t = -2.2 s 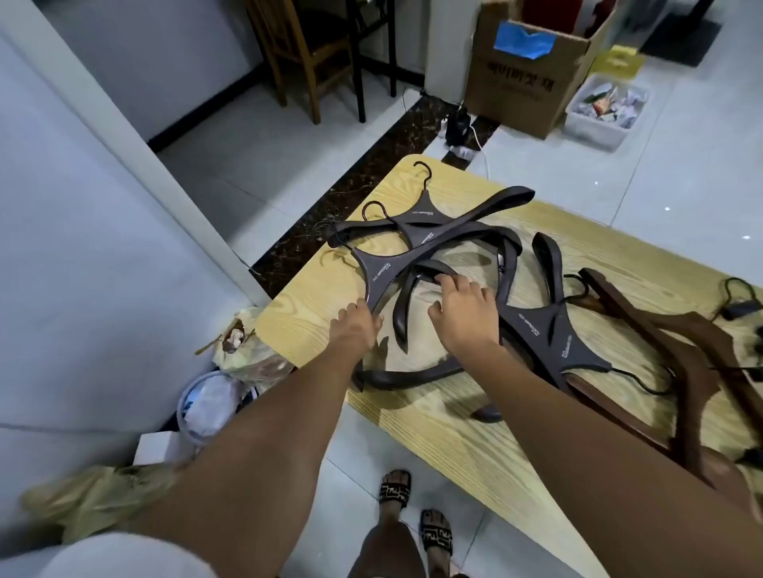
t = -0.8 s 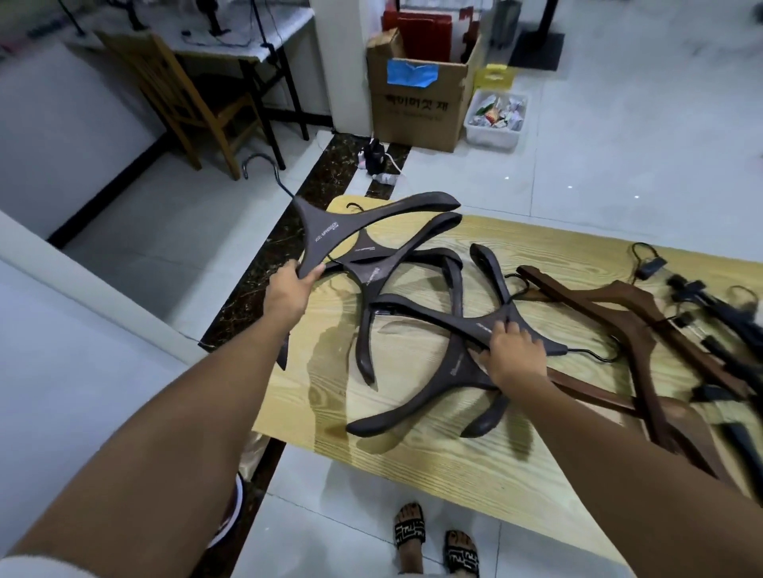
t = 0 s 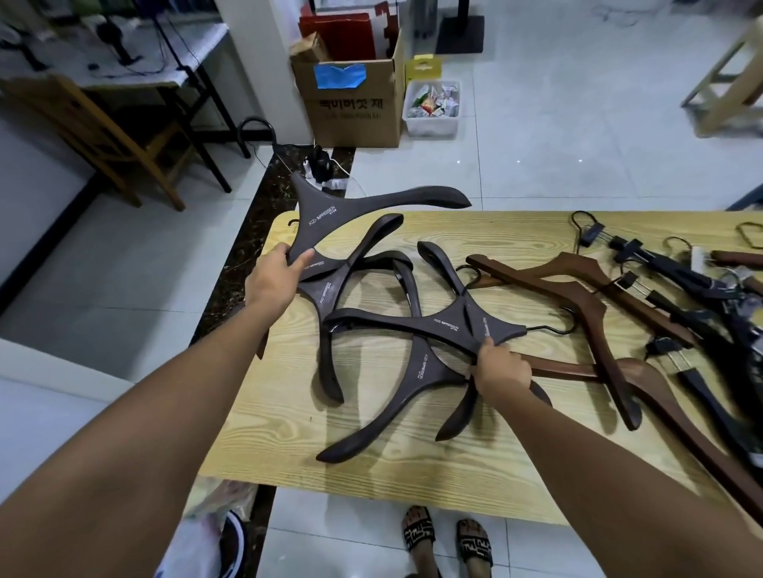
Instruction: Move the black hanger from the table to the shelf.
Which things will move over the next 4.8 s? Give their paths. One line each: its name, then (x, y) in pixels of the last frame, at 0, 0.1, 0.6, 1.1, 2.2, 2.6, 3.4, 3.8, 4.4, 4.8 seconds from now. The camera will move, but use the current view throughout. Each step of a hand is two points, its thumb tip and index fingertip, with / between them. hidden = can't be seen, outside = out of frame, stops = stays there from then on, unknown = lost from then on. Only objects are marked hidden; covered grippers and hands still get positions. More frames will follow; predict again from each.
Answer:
black plastic hanger: (320, 212) (319, 209) (316, 199) (287, 175) outside outside hidden hidden hidden hidden
black plastic hanger: (451, 324) (450, 324) (454, 315) (428, 297) (278, 356) outside hidden hidden hidden hidden
left hand: (308, 248)/(294, 262) (309, 245)/(293, 256) (302, 236)/(281, 249) (275, 214)/(249, 230) outside unknown
right hand: (481, 363)/(490, 344) (482, 360)/(490, 344) (494, 358)/(493, 352) (478, 324)/(488, 324) (330, 346)/(360, 311) (207, 501)/(233, 434) outside unknown

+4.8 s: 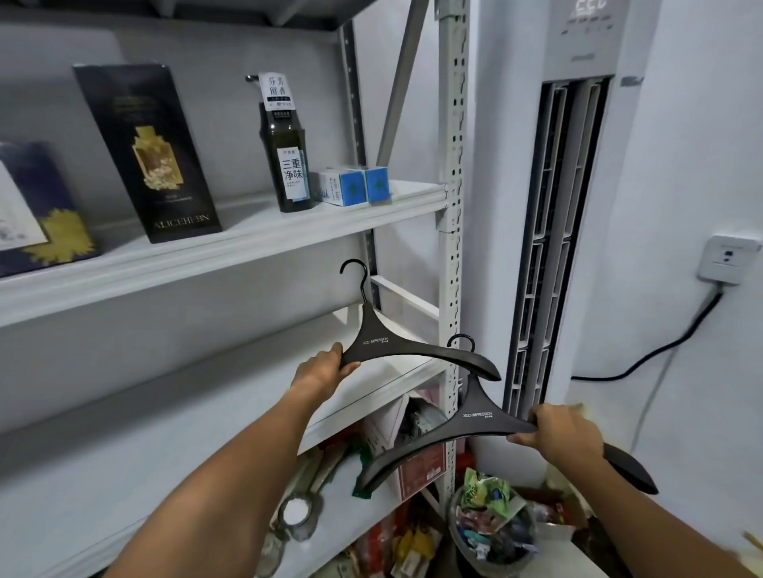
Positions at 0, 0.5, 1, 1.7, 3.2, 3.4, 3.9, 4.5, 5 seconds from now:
black plastic hanger: (373, 337) (312, 335) (301, 336) (312, 335) (328, 332) stops
black plastic hanger: (477, 411) (462, 391) (421, 364) (381, 346) (344, 348) (333, 346) (333, 344) (336, 344) (348, 346)
left hand: (356, 361)/(335, 363) (299, 361)/(282, 368) (291, 357)/(274, 364) (305, 350)/(289, 357) (303, 346)/(292, 343) (304, 349)/(293, 345) (318, 353)/(303, 345) (317, 349)/(300, 340) (336, 324)/(324, 315)
right hand: (503, 433)/(533, 429) (487, 410)/(514, 411) (447, 379)/(464, 376) (404, 355)/(421, 351) (364, 353)/(374, 348) (352, 351)/(365, 347) (351, 351)/(364, 346) (355, 354)/(368, 340) (366, 323)/(369, 312)

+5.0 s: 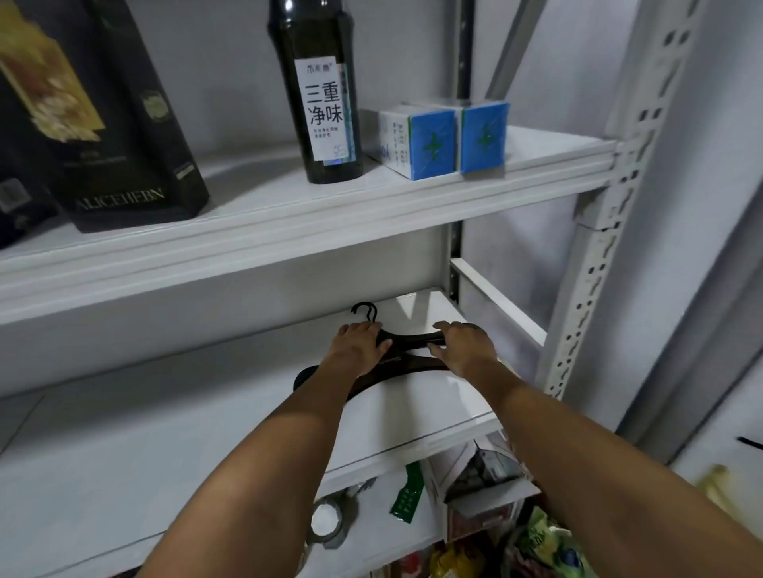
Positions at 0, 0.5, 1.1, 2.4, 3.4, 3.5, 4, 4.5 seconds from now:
left hand: (389, 338)/(376, 318) (457, 304)/(446, 276) outside/(741, 326) unknown
right hand: (430, 342)/(437, 323) (490, 318)/(494, 294) outside unknown

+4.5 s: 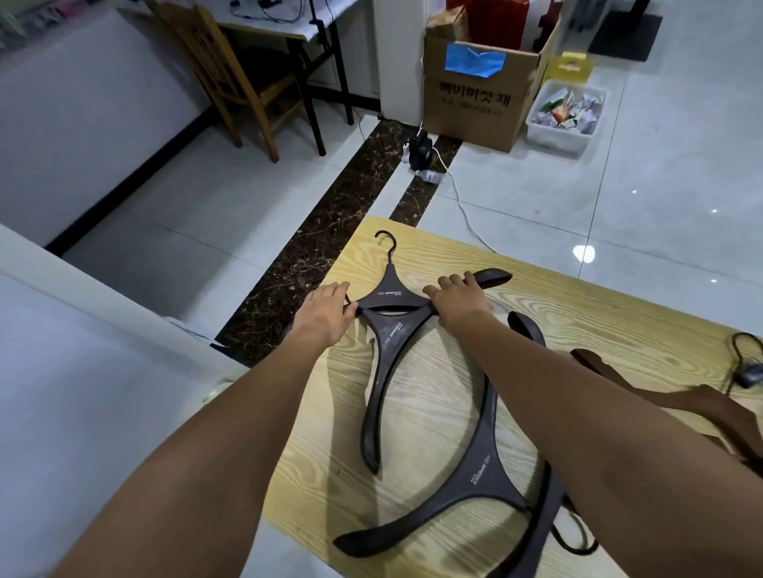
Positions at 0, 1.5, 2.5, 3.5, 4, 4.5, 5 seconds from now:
black plastic hanger: (395, 328) (418, 275) (438, 301) (407, 274) (353, 260) (174, 332) outside
black plastic hanger: (390, 292) (390, 292) (391, 293) (320, 248) (235, 232) outside outside
left hand: (354, 299)/(344, 279) (294, 252)/(285, 234) (361, 317)/(351, 298) (288, 278)/(275, 272) (195, 280)/(180, 276) outside outside
right hand: (443, 313)/(430, 285) (463, 295)/(487, 290) (481, 306)/(503, 301) (459, 286)/(487, 279) (425, 280)/(457, 261) (263, 342)/(300, 312) outside

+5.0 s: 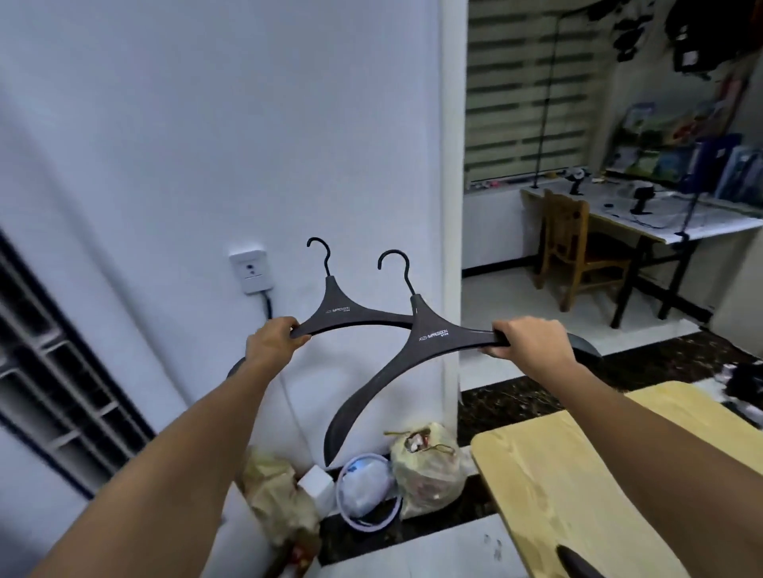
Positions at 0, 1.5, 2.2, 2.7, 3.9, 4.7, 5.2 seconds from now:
black plastic hanger: (430, 334) outside outside hidden outside outside outside
black plastic hanger: (337, 309) outside hidden hidden hidden hidden hidden
left hand: (308, 333)/(298, 337) outside unknown
right hand: (477, 345)/(505, 339) (144, 569)/(181, 520) outside outside outside outside unknown

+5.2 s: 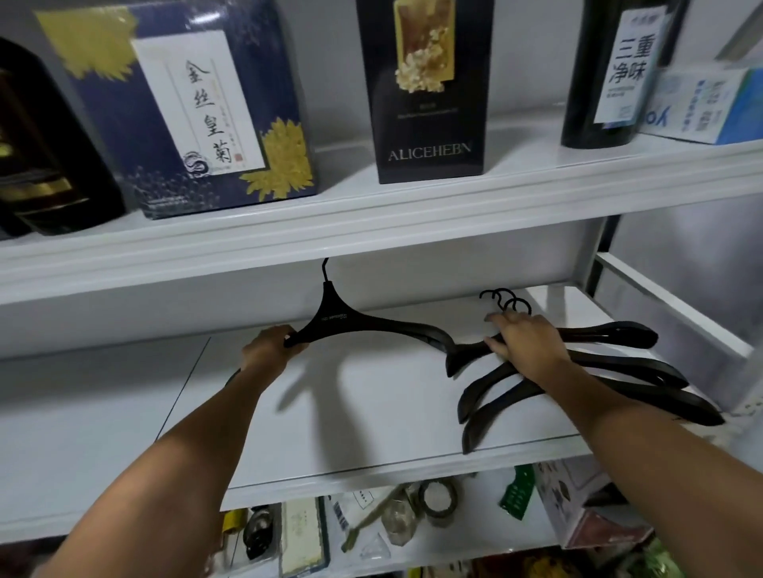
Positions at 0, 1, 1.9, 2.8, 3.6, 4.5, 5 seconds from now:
black plastic hanger: (333, 315) (339, 332) (345, 340) (353, 348) hidden hidden hidden
left hand: (307, 338)/(294, 341) (310, 354)/(308, 357) (330, 353)/(320, 334) (474, 319)/(470, 276) outside unknown
right hand: (484, 333)/(487, 310) (433, 334)/(439, 317) (420, 338)/(424, 319) (553, 327)/(561, 284) unknown

